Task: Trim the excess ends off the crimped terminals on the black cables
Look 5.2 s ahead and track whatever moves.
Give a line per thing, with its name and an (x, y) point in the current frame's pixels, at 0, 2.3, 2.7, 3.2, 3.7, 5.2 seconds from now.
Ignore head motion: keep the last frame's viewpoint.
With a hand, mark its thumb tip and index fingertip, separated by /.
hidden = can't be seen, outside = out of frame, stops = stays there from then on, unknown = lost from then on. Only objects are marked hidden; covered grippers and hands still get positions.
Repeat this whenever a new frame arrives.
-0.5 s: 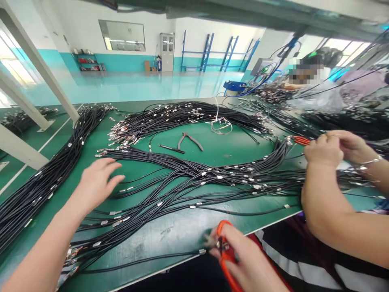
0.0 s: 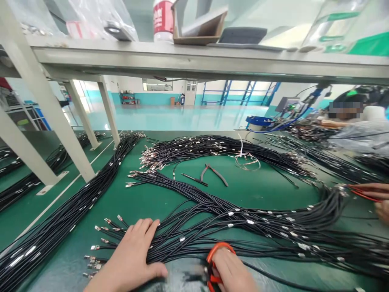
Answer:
orange-handled scissors: hidden (170, 189) (176, 187) (176, 184) (176, 183) (181, 189)
black cable with crimped terminal: hidden hidden hidden (154, 188) (139, 188) (157, 200)
left hand: (163, 264)/(159, 222) (151, 220)/(152, 221) (148, 183)/(149, 184) (148, 182)/(151, 185) (135, 167)/(138, 168) (169, 195)/(169, 198)

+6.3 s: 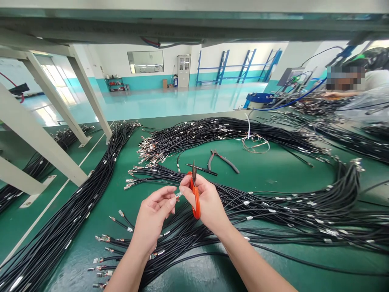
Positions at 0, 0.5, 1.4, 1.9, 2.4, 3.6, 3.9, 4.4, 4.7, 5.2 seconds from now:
orange-handled scissors: (195, 192) (196, 190) (172, 217) (169, 188) (179, 193) (182, 194) stops
black cable with crimped terminal: (165, 208) (165, 205) (129, 217) (129, 209) stops
black cable with crimped terminal: hidden hidden hidden hidden (140, 202) (153, 219) stops
left hand: (177, 198)/(177, 190) (175, 198)/(178, 193) (121, 197)/(131, 189) (160, 206)/(157, 213) (149, 185)/(155, 188) (167, 192)/(169, 203) (171, 196)/(170, 206) (172, 200)/(173, 203) (170, 197)/(171, 201) (169, 197)/(169, 202)
right hand: (181, 186)/(182, 187) (181, 185)/(184, 185) (168, 222)/(169, 224) (172, 187)/(167, 185) (165, 194)/(167, 191) (169, 192)/(171, 187) (170, 191)/(173, 186) (173, 188)/(176, 186) (172, 190)/(175, 187) (171, 191)/(173, 190)

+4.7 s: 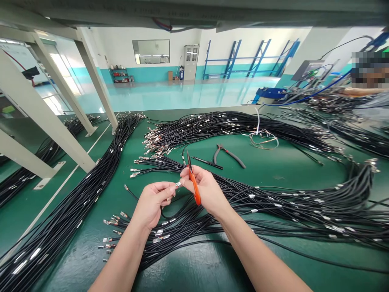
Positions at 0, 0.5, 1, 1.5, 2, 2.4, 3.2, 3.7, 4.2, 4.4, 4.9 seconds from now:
orange-handled scissors: (193, 180) (192, 181) (193, 180) (192, 184) (195, 181) (196, 178) (191, 185) (193, 182) (176, 197) (177, 203) (186, 176)
black cable with crimped terminal: (163, 203) (163, 202) (162, 202) (164, 202) (162, 203) (162, 203) (163, 202) (163, 200) (140, 201) hidden hidden
left hand: (178, 186)/(178, 190) (177, 185)/(177, 191) (177, 185)/(178, 187) (177, 185)/(177, 187) (178, 186)/(179, 190) (177, 187)/(177, 189) (178, 186)/(177, 192) (177, 184)/(178, 190) (133, 186)/(128, 170) (137, 186)/(142, 180) (159, 221)/(170, 214)
right hand: (180, 179)/(182, 177) (179, 180)/(181, 179) (179, 180)/(183, 178) (181, 181)/(183, 181) (180, 181)/(184, 178) (181, 180)/(184, 177) (180, 181)/(182, 182) (180, 179)/(182, 180) (173, 198)/(171, 198) (173, 210)/(170, 210) (188, 176)/(184, 175)

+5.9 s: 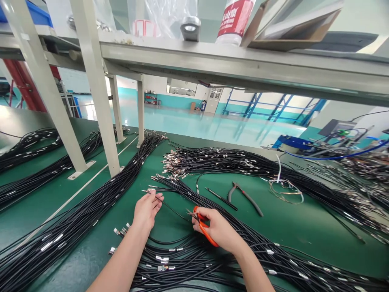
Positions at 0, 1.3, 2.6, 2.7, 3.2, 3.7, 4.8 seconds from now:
orange-handled scissors: (201, 222) (215, 217) (214, 214) (214, 214) (214, 214) (211, 214) (185, 231)
black cable with crimped terminal: (165, 204) (188, 222) (185, 222) (185, 222) (185, 221) (185, 221) (152, 219)
left hand: (157, 191)/(157, 192) (200, 215)/(200, 216) (197, 216)/(202, 206) (197, 217)/(205, 211) (196, 215)/(199, 210) (201, 216)/(199, 218) (153, 202)/(148, 208)
right hand: (196, 225)/(198, 226) (204, 206)/(204, 204) (202, 204)/(205, 205) (202, 205)/(204, 205) (203, 204)/(204, 205) (198, 206)/(200, 204) (184, 236)/(182, 236)

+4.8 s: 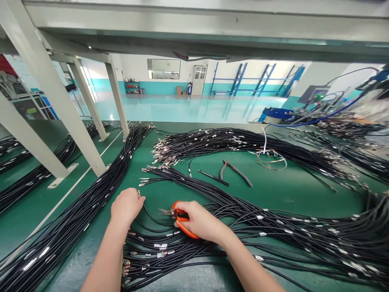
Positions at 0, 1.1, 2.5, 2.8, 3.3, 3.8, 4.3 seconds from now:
orange-handled scissors: (180, 217) (197, 192) (208, 191) (208, 191) (206, 195) stops
left hand: (145, 195)/(140, 202) (170, 190)/(170, 197) (193, 201)/(193, 204) (194, 203)/(195, 198) (193, 201)/(193, 202) (192, 201)/(192, 198) (192, 200)/(192, 199)
right hand: (179, 221)/(177, 222) (197, 191)/(195, 192) (192, 187)/(194, 182) (192, 186)/(195, 182) (191, 189)/(192, 188) stops

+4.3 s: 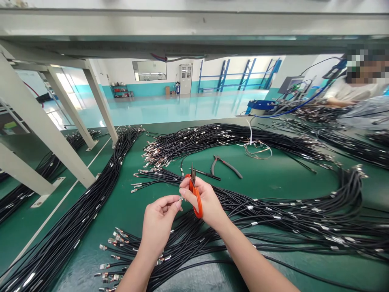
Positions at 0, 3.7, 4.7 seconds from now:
orange-handled scissors: (196, 193) (192, 201) (207, 204)
black cable with crimped terminal: (170, 209) (179, 212) (184, 218)
left hand: (182, 201)/(183, 199) (189, 207)/(190, 209) (193, 210)/(193, 208)
right hand: (179, 190)/(182, 188) (182, 196)/(181, 193) (192, 199)/(194, 196)

